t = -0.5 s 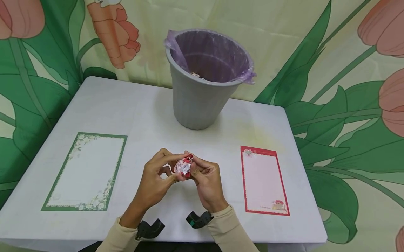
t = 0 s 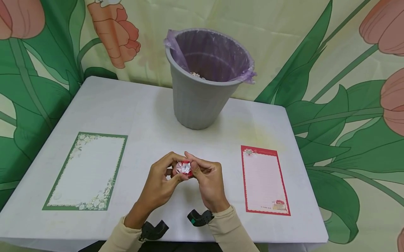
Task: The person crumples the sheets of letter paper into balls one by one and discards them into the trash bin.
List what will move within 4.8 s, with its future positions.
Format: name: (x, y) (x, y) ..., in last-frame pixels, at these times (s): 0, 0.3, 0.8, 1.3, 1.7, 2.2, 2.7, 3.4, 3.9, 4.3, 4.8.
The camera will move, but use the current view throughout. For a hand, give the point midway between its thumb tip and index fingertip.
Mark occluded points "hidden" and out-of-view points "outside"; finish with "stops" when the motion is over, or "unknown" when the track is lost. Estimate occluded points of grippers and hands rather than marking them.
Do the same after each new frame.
crumpled red and white paper ball: (184, 168) (185, 167) (184, 167) (184, 167) (184, 164) (187, 166) (184, 165) (186, 168) (186, 164) (184, 160) (186, 158)
left hand: (191, 171) (192, 170) (193, 169) (193, 166) (190, 163) (189, 164) (188, 164) (187, 165) (186, 162) stops

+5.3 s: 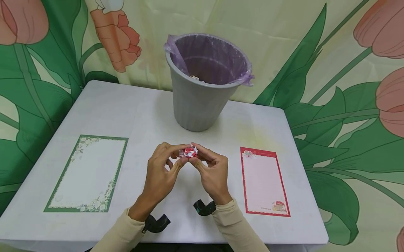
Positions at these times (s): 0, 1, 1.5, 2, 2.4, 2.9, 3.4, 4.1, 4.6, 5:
crumpled red and white paper ball: (189, 152) (197, 131) (203, 118) (209, 93) (213, 78) (215, 63) (212, 59) hidden hidden hidden
left hand: (190, 154) (196, 134) (201, 119) (209, 95) (213, 80) (213, 62) (212, 57) (200, 68) (172, 110) (150, 135)
right hand: (191, 152) (202, 131) (208, 116) (215, 92) (218, 77) (219, 60) (217, 57) (211, 75) (197, 105) (184, 127)

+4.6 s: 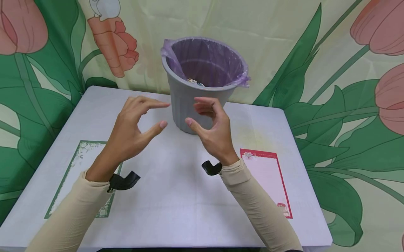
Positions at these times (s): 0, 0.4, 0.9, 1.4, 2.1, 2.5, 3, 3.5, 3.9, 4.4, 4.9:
green-bordered floral letter paper: (82, 167) (82, 167) (82, 167) (82, 167) (82, 167) (82, 167) (76, 187) stops
left hand: (168, 114) (148, 140) (128, 153) (106, 163) (83, 168) (78, 170) (77, 170) (75, 167) stops
right hand: (193, 109) (181, 130) (164, 148) (146, 158) (127, 169) (119, 175) (114, 179) (114, 179) (115, 179) (120, 177) (122, 175)

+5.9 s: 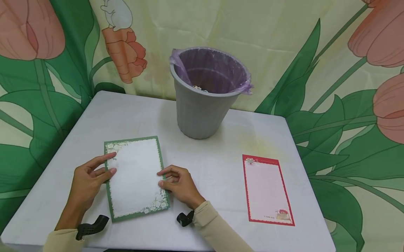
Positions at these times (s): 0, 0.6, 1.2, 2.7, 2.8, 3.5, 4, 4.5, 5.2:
green-bordered floral letter paper: (135, 177) (159, 182) (172, 180) (181, 184) (182, 185) (181, 177) (182, 175) stops
left hand: (117, 163) (139, 162) (150, 163) (162, 169) (162, 170) (165, 171) (166, 174) (169, 179) (168, 173)
right hand: (158, 180) (180, 186) (193, 186) (202, 177) (202, 176) (202, 171) (201, 169) (200, 166) (195, 164)

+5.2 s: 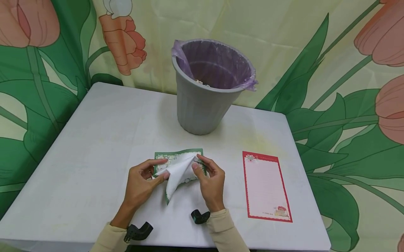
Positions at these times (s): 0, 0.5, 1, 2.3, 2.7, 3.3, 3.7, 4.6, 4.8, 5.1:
left hand: (169, 169) (174, 169) (180, 173) (178, 169) (178, 169) (180, 170) (183, 173) stops
right hand: (196, 161) (187, 166) (184, 167) (182, 170) (183, 170) (184, 169) (187, 169) (185, 171) (184, 173) (181, 175)

